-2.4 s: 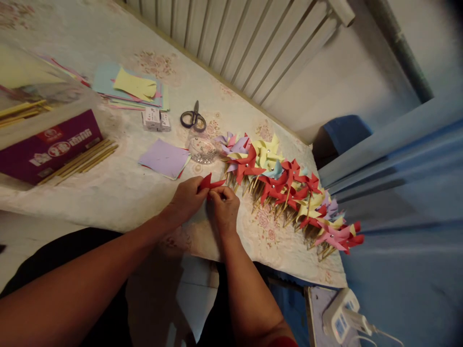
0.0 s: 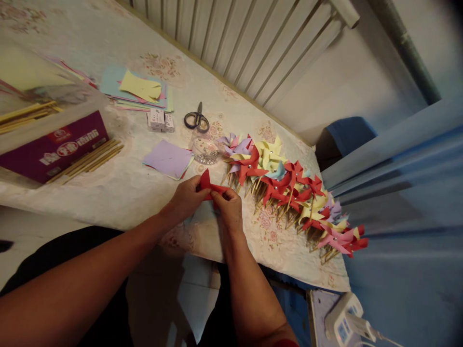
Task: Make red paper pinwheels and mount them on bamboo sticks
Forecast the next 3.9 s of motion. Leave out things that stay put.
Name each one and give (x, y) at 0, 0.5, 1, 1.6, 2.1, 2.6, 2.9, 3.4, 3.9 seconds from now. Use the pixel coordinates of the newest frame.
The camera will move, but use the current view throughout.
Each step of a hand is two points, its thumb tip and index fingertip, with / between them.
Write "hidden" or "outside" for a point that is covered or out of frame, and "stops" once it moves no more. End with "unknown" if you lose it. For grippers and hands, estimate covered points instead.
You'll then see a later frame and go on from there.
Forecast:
red paper pinwheel: (209, 185) (210, 186) (211, 186) (208, 181) (198, 175) (197, 173) (197, 175) stops
left hand: (211, 189)/(208, 189) (213, 193)/(212, 191) (216, 197)/(217, 189) (210, 182)/(209, 175) (201, 177)/(200, 173) (200, 177)/(199, 173) (202, 179)/(200, 175) stops
right hand: (212, 191)/(213, 195) (213, 191)/(215, 196) (213, 192)/(219, 200) (218, 188)/(216, 191) (225, 187)/(221, 184) (199, 199)/(205, 178) (194, 201)/(204, 177) (198, 200)/(203, 178) (199, 199)/(201, 177)

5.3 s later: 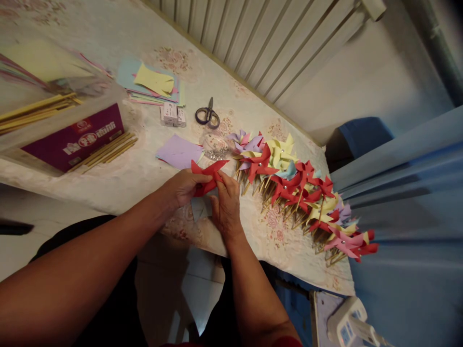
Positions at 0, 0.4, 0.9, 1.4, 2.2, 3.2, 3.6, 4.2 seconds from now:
red paper pinwheel: (210, 176) (210, 175) (206, 172) (200, 162) (204, 168) stops
left hand: (214, 180)/(213, 176) (214, 179)/(213, 176) (211, 176)/(210, 171) (203, 165)/(200, 161) (207, 171)/(206, 168) stops
right hand: (210, 195)/(214, 172) (210, 194)/(212, 173) (210, 199)/(216, 178) (229, 194)/(226, 187) (222, 194)/(215, 190) (218, 196)/(212, 193) stops

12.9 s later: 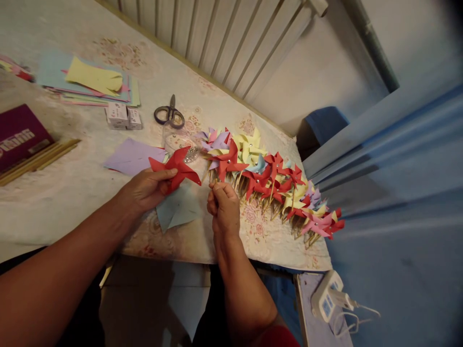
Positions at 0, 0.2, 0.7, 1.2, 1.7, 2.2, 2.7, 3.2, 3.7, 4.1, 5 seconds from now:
red paper pinwheel: (176, 167) (175, 167) (175, 168) (176, 169) (179, 170) (182, 172) (183, 172) (184, 175) (187, 179) (188, 180) (189, 183)
bamboo stick: (215, 185) (214, 186) (215, 186) (216, 187) (218, 189) stops
left hand: (179, 174)/(177, 169) (179, 175)/(175, 170) (179, 175)/(178, 171) (179, 175)/(178, 170) (184, 174)/(180, 171) (185, 177)/(183, 172) (187, 176)/(183, 172) (190, 180)/(187, 175) (192, 183)/(191, 177) (192, 184)/(192, 177) (194, 187)/(194, 176)
right hand: (215, 184)/(212, 188) (214, 185)/(213, 190) (216, 184)/(214, 189) (218, 184)/(216, 191) (222, 185)/(220, 194) (222, 188)/(221, 193) stops

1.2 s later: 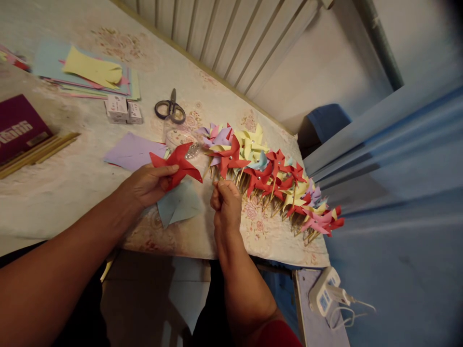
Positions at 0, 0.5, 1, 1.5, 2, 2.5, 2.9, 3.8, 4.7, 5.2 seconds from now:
red paper pinwheel: (177, 164) (180, 165) (183, 168) (184, 168) (186, 170) (188, 175) (189, 176) (190, 179) stops
left hand: (180, 170)/(179, 166) (185, 170)/(181, 167) (187, 172)/(184, 167) (188, 172)/(184, 168) (192, 176)/(188, 171) (193, 179)/(192, 172) (193, 180)/(194, 173) (195, 182)/(195, 172) (196, 185)/(198, 174) (196, 186)/(195, 178)
right hand: (220, 180)/(217, 187) (223, 181)/(221, 190) (224, 184)/(223, 189) (226, 184)/(225, 191) (226, 184)/(226, 191) (227, 184)/(226, 192) (227, 184)/(225, 192) (224, 186)/(223, 190) (220, 187)/(221, 186) (216, 187)/(217, 184)

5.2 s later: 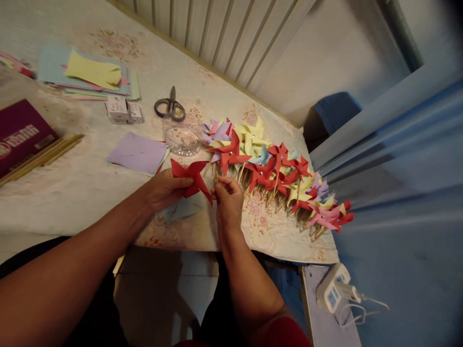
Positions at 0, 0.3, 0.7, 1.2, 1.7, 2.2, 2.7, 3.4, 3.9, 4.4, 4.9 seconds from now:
red paper pinwheel: (192, 177) (189, 180) (182, 181) stops
bamboo stick: (216, 180) (208, 185) (197, 190) (194, 190) (193, 191) (192, 191) (191, 190) (190, 191) (191, 190) (190, 191) (188, 194)
left hand: (195, 182)/(194, 175) (194, 185)/(192, 184) (190, 185)/(183, 184) (193, 187)/(179, 182) (194, 188)/(178, 182) (194, 185)/(176, 182) (193, 184)/(175, 182) (194, 181)/(176, 181) (194, 182)/(177, 181) (194, 182)/(177, 180) (193, 184)/(182, 180)
right hand: (216, 183)/(217, 180) (205, 187)/(208, 182) (193, 188)/(196, 189) (189, 187)/(193, 191) (189, 188)/(192, 192) (189, 190)/(191, 190) (189, 189)/(191, 191) stops

